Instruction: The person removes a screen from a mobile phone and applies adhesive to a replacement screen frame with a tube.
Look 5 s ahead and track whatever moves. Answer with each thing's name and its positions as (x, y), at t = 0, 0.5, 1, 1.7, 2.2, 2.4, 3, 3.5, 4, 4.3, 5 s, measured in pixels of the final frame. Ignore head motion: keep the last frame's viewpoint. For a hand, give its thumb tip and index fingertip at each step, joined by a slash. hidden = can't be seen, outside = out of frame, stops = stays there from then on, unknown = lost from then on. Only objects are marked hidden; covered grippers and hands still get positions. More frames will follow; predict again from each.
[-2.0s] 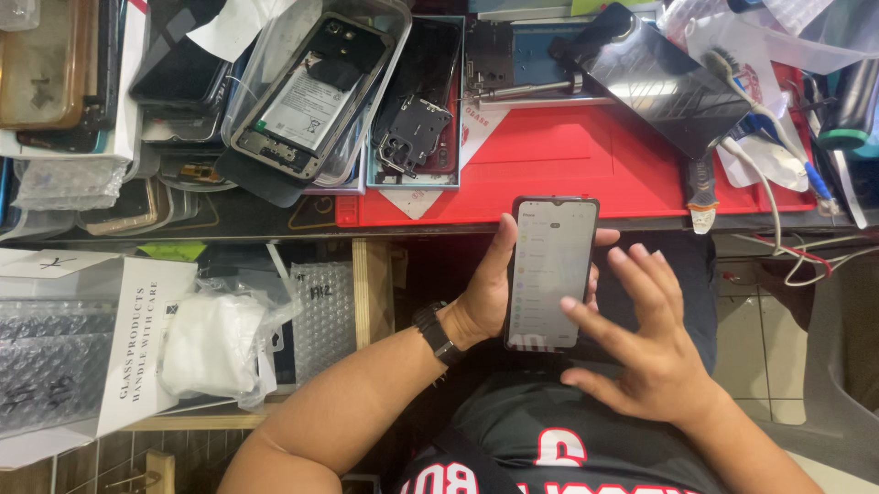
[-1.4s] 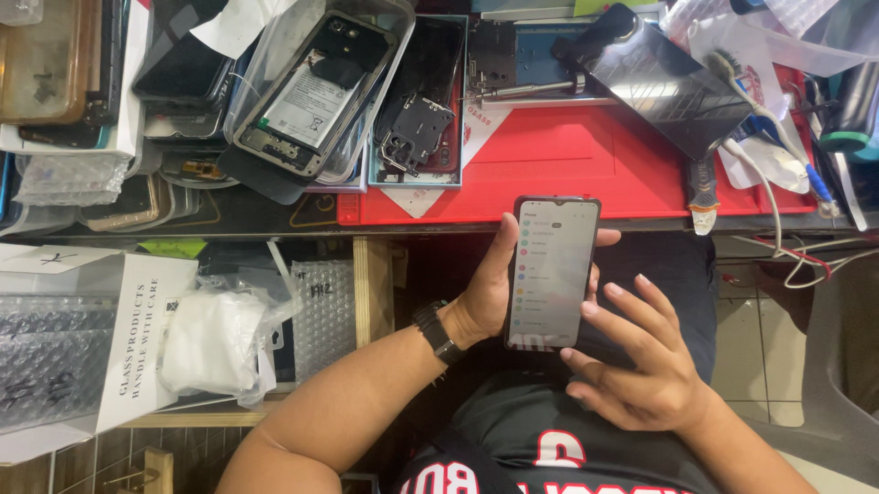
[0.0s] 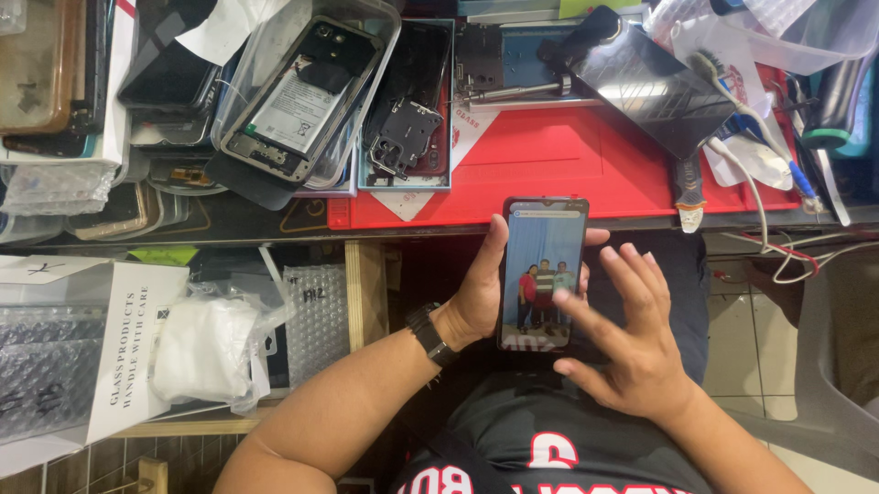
smartphone with exposed battery and orange ribbon cable: (543, 274) (541, 274) (543, 276) (554, 283) (557, 287) stops
left hand: (487, 214)/(597, 241) (485, 212)/(600, 235) (491, 217)/(591, 233) (513, 230)/(592, 239) (511, 238)/(598, 256) (509, 240)/(597, 258) (514, 255)/(601, 260) (519, 249)/(608, 234) (519, 251)/(604, 233) (518, 250)/(601, 234) (515, 249)/(605, 247)
right hand: (553, 364)/(564, 298) (549, 360)/(582, 284) (539, 343)/(582, 269) (545, 352)/(566, 277) (542, 347)/(605, 279) (544, 349)/(610, 284) (546, 344)/(615, 307) (548, 342)/(629, 312) (551, 343)/(626, 316) (553, 344)/(623, 313) (550, 345)/(571, 298)

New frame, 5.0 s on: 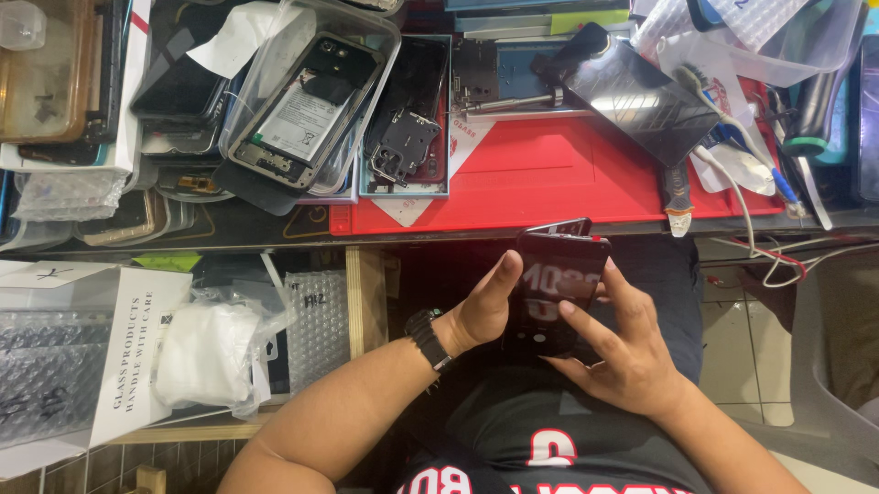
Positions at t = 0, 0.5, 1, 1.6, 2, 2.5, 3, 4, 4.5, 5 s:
smartphone with exposed battery and orange ribbon cable: (555, 295) (545, 285) (545, 288) (544, 295) (549, 305) (555, 302) (554, 293) (560, 293) (572, 282) (566, 282)
dark phone back cover: (547, 277) (542, 277) (538, 279) (531, 280) (519, 276) stops
left hand: (509, 256)/(595, 255) (494, 234)/(592, 241) (490, 252)/(577, 231) (486, 262)/(575, 237) (496, 283)/(556, 221) (508, 282)/(541, 214) (504, 275)/(552, 229) (511, 276)/(549, 221) (534, 291)/(526, 213) (531, 292)/(521, 216)
right hand: (545, 351)/(563, 303) (550, 354)/(628, 266) (559, 357)/(584, 274) (583, 344)/(586, 290) (583, 355)/(593, 309) (591, 351)/(599, 302) (588, 347)/(599, 291) (589, 347)/(604, 287) (601, 326)/(605, 265) (595, 325)/(599, 265)

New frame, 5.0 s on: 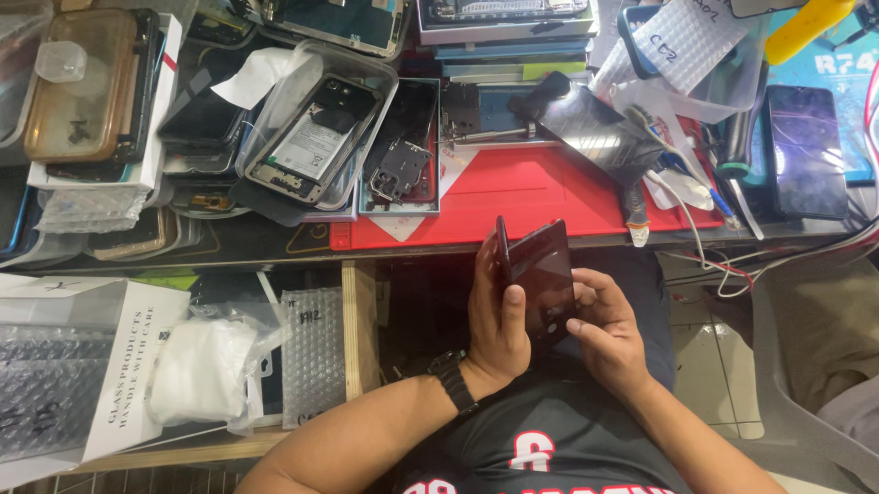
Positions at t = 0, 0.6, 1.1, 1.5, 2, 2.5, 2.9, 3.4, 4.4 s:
right hand: (571, 327)/(571, 273) (583, 312)/(565, 271) (580, 306)/(562, 270) (577, 308)/(562, 269) stops

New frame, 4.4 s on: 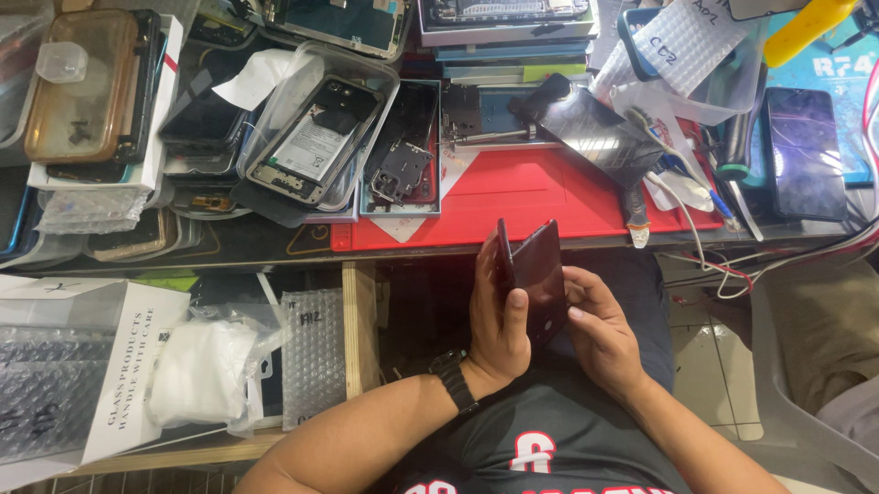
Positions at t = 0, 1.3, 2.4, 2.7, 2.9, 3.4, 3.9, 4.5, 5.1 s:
right hand: (572, 312)/(558, 271) (544, 356)/(565, 270) (554, 345)/(562, 272) (569, 332)/(562, 271) (571, 327)/(562, 272) (567, 328)/(563, 272) (558, 348)/(562, 272) stops

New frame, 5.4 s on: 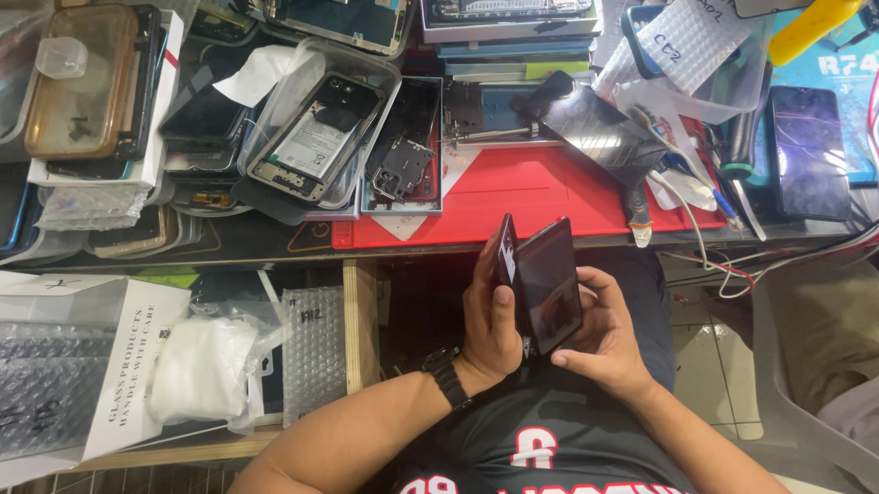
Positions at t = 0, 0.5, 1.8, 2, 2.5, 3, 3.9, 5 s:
left hand: (503, 288)/(502, 229) (496, 281)/(532, 248) (488, 267)/(544, 270) (488, 265)/(543, 270) stops
right hand: (554, 358)/(571, 271) (553, 359)/(573, 270) (534, 358)/(575, 274) (534, 360)/(575, 276) (559, 340)/(573, 287) (550, 331)/(571, 282) (568, 322)/(575, 293) (569, 324)/(576, 292)

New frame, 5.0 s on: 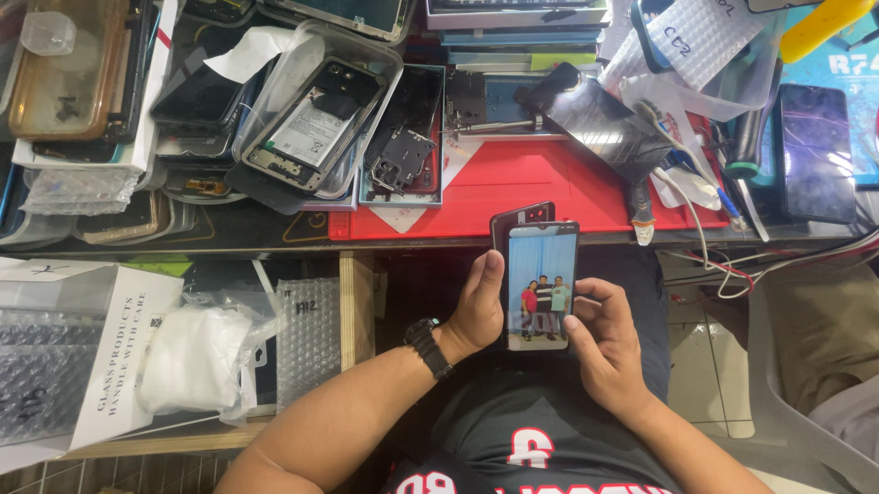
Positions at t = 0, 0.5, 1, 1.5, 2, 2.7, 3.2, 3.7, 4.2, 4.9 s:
smartphone with exposed battery and orange ribbon cable: (541, 287) (547, 281) (580, 245) (586, 232) stops
dark phone back cover: (519, 274) (516, 271) (511, 235) (511, 213) (512, 211) (498, 221) stops
left hand: (492, 252)/(541, 264) (498, 265)/(545, 248) (513, 225)/(528, 209) (504, 201)/(489, 156) (497, 196)/(494, 184) (556, 188)/(554, 186) (566, 187)/(566, 189) (564, 193)/(568, 185) (548, 189)/(552, 190) (533, 176)/(539, 159)
right hand: (569, 320)/(578, 288) (520, 342)/(574, 274) (606, 289)/(558, 250) (629, 256)/(569, 228) stops

